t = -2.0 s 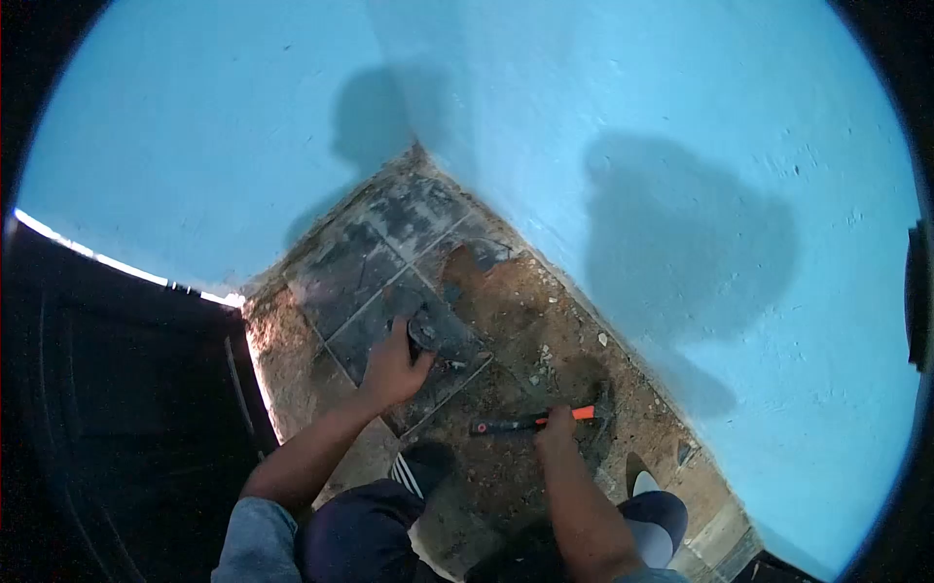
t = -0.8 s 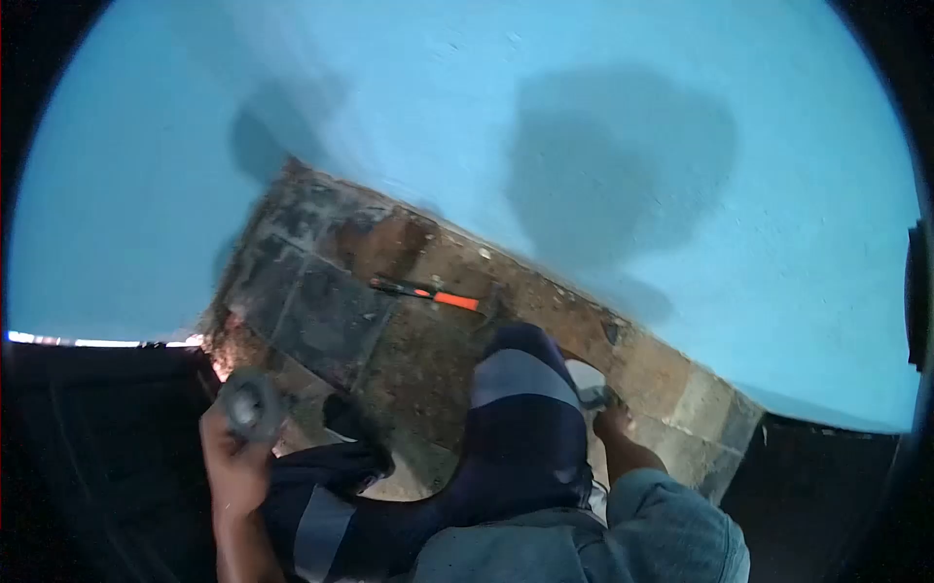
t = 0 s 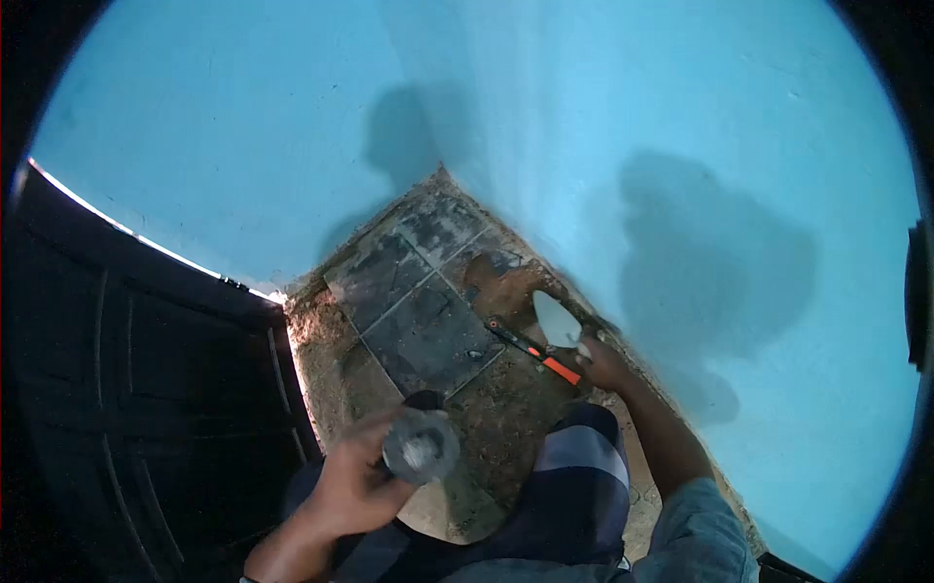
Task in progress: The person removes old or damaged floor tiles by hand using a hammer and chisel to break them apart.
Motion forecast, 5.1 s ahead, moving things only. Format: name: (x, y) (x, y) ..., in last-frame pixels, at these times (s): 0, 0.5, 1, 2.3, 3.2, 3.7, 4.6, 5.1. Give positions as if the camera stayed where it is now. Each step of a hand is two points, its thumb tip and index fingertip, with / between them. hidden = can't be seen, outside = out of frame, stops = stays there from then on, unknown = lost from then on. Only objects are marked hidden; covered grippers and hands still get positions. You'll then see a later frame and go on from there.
metal chisel with round hand guard: (417, 447) (369, 449) (371, 464) (385, 458) (360, 446) (359, 434) (386, 450) (372, 452)
pointed trowel with wooden handle: (563, 326) (501, 285) (507, 279) (495, 272) (436, 261) (413, 319) (447, 320) (433, 343)
left hand: (428, 468)/(434, 435) (385, 478)/(384, 422) (387, 503)/(393, 444) (405, 497)/(420, 449) (394, 494)/(414, 460) (392, 481)/(414, 448) (421, 496)/(443, 465) (412, 501)/(436, 466)
right hand: (580, 360)/(580, 340) (518, 314)/(525, 300) (540, 315)/(539, 291) (525, 300)/(519, 277) (464, 283)/(458, 272) (465, 355)/(456, 338) (491, 346)/(487, 335) (472, 380)/(468, 362)

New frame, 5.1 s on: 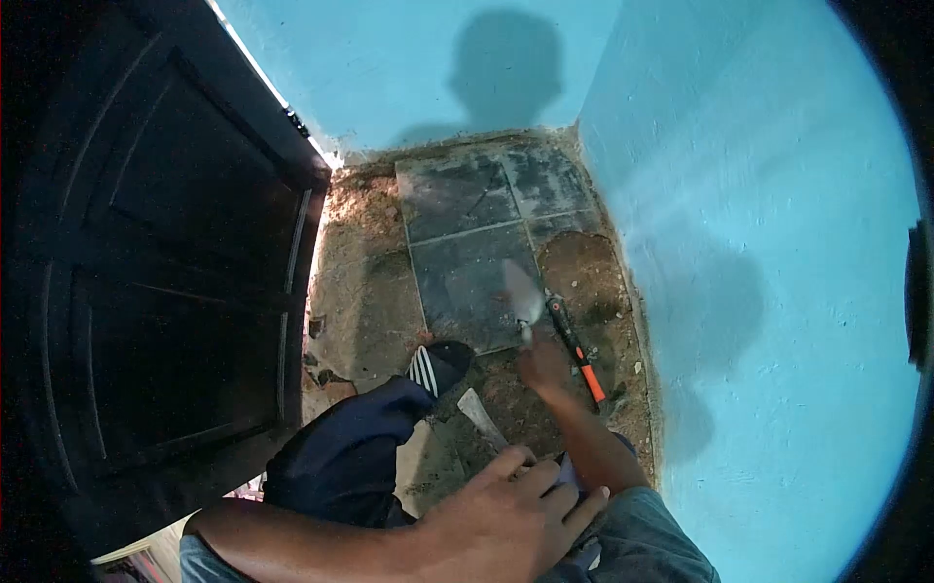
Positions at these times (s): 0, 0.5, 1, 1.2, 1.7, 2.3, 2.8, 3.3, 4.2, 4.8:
claw hammer with orange and black handle: (582, 360) (582, 360) (582, 360) (582, 360) (582, 360) (582, 360) (582, 360) (581, 372) (580, 394) (576, 400)
metal chisel with round hand guard: (504, 452) (521, 459) (528, 461) (571, 444) (557, 434) (579, 436) (646, 439) (669, 372) (601, 294) (581, 280)
pointed trowel with wooden handle: (525, 306) (542, 342) (471, 306) (400, 345) (373, 306) (507, 328) (555, 419) (588, 484) stops
left hand: (564, 534)/(602, 496) (579, 558)/(615, 519) (600, 543)/(623, 513) (630, 536)/(643, 511) (632, 509)/(646, 481) (629, 496)/(655, 463) (660, 494)/(679, 473) (667, 400)/(677, 393) (600, 310)/(604, 298) (591, 303)/(602, 282)
right hand: (522, 355)/(525, 334) (524, 388)/(541, 371) (485, 348)/(487, 326) (436, 376)/(427, 355) (388, 342)/(386, 323) (537, 371)/(540, 345) (615, 491)/(611, 477) (574, 378)/(585, 360) (561, 368)/(567, 370) (570, 388)/(576, 390)

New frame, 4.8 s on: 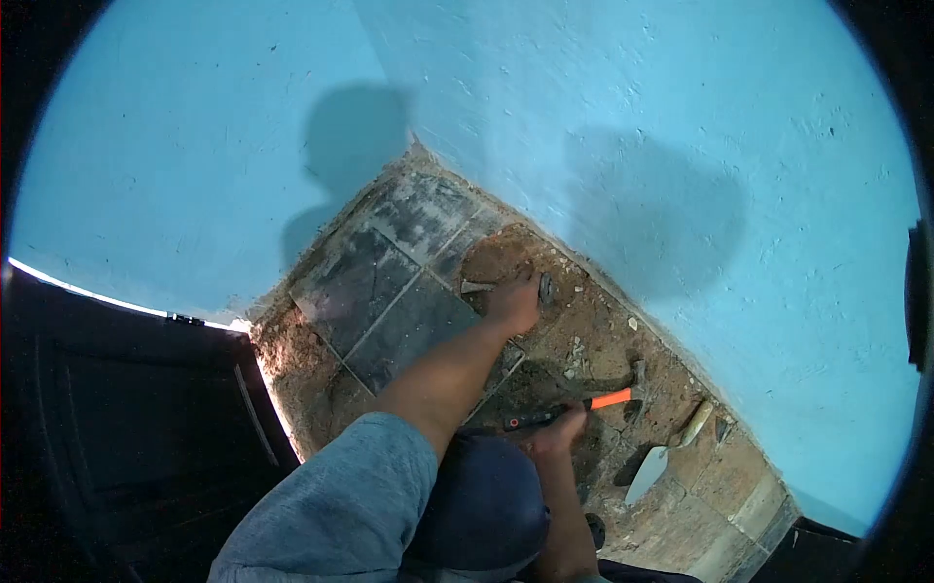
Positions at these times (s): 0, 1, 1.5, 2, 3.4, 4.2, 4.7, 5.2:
claw hammer with orange and black handle: (585, 405) (570, 354) (644, 369) (592, 382) (585, 378) (666, 355) (581, 362) (590, 375)
left hand: (534, 304)/(532, 275) (532, 284)/(521, 258) (527, 284)/(518, 254) (536, 309)/(532, 274) (535, 306)/(530, 281) (523, 288)/(527, 255) (523, 292)/(528, 259) (527, 300)/(531, 265)
right hand: (571, 398)/(581, 394) (561, 346)/(569, 348) (635, 353)/(638, 348) (585, 372)/(583, 374) (582, 366)/(596, 351) (669, 343)/(659, 350) (576, 345)/(582, 350) (585, 362)/(587, 367)

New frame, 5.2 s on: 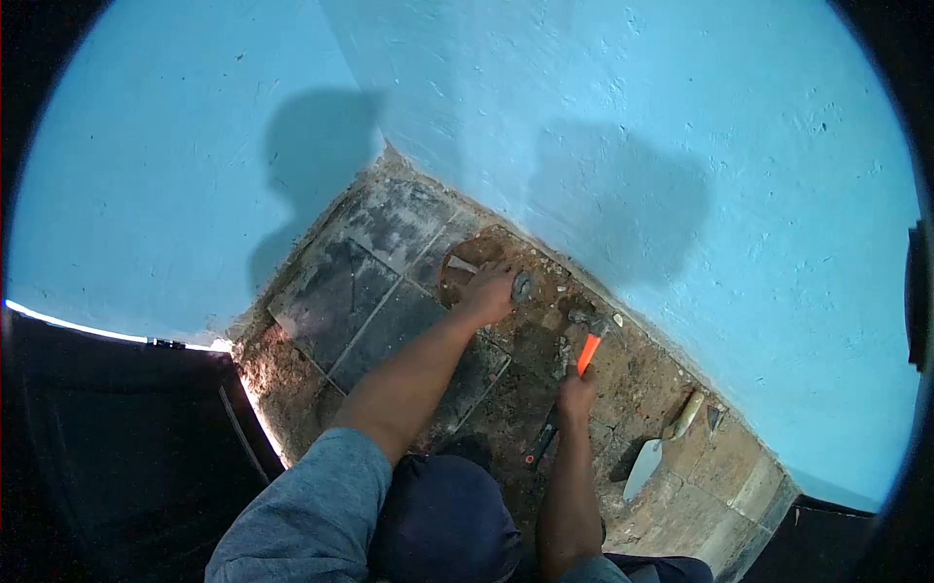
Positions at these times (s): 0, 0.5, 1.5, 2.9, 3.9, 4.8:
claw hammer with orange and black handle: (578, 375) (613, 354) (556, 368) (555, 370) (558, 359) (683, 353)
left hand: (510, 304)/(512, 268) (503, 295)/(509, 264) (512, 295)/(516, 273) (506, 310)/(515, 278) (502, 288)/(511, 262) (506, 283)/(509, 262)
right hand: (572, 362)/(574, 367) (614, 336)/(607, 344) (555, 352)/(553, 360) (554, 355)/(552, 362) (552, 341)/(556, 347) (700, 346)/(678, 338)

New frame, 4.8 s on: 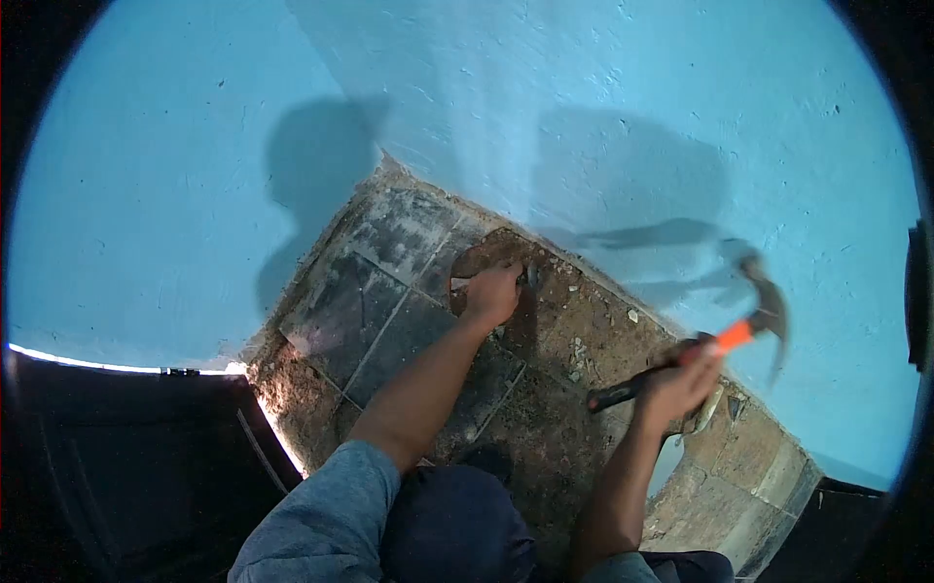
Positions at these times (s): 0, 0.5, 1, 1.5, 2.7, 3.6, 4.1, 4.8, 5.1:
claw hammer with orange and black handle: (700, 354) (580, 366) (620, 358) (750, 407) (618, 380) (601, 383) (688, 378) (583, 379) (596, 379)
metal chisel with round hand guard: (495, 280) (495, 281) (495, 290) (496, 290) (498, 302) (506, 306) (493, 279) (504, 296) (495, 288)
left hand: (515, 288)/(517, 266) (514, 291)/(510, 273) (519, 295)/(515, 282) (513, 298)/(515, 281) (525, 320)/(520, 305) (520, 324)/(527, 315) (513, 288)/(511, 272) (516, 312)/(523, 289) (508, 306)/(516, 286)
right hand: (718, 347)/(695, 339) (577, 347)/(576, 355) (622, 341)/(613, 353) (793, 418)/(769, 386) (624, 355)/(612, 370) (607, 360)/(595, 374) (709, 368)/(685, 368) (584, 359)/(575, 370) (601, 356)/(587, 370)

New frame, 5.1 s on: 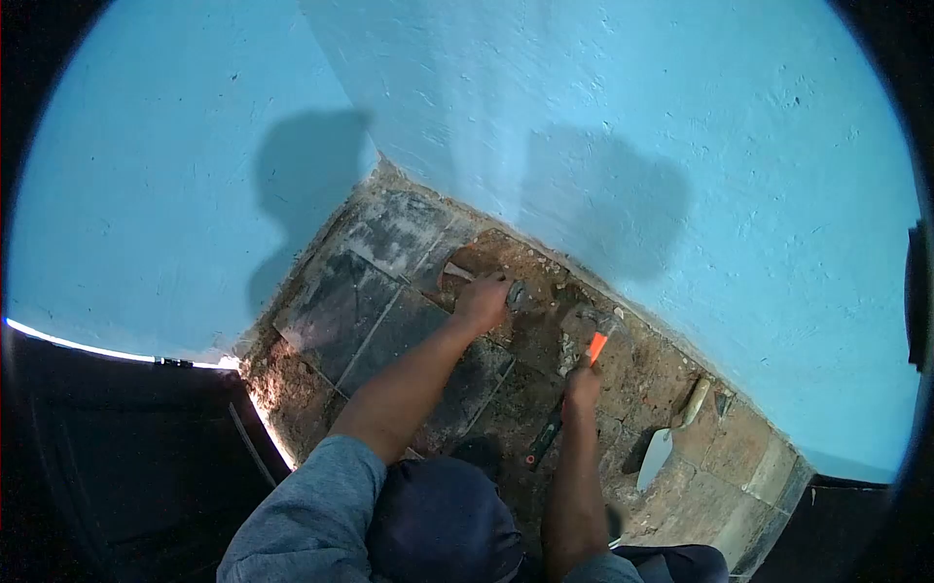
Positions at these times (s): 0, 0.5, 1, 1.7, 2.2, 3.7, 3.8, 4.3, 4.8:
claw hammer with orange and black handle: (584, 372) (688, 362) (554, 375) (677, 359) (540, 372) (557, 364) (564, 361) (653, 358) (557, 370)
left hand: (499, 301)/(507, 283) (495, 285)/(504, 261) (501, 316)/(515, 297) (491, 300)/(505, 279) (492, 288)/(499, 273) (508, 297)/(519, 285) (502, 305)/(514, 295) (492, 296)/(505, 278) (498, 304)/(511, 291)
right hand: (589, 349)/(575, 363) (709, 350)/(686, 346) (557, 356)/(548, 365) (708, 352)/(685, 348) (542, 353)/(534, 366) (552, 349)/(552, 361) (560, 345)/(556, 357) (671, 348)/(648, 350) (561, 350)/(551, 363)

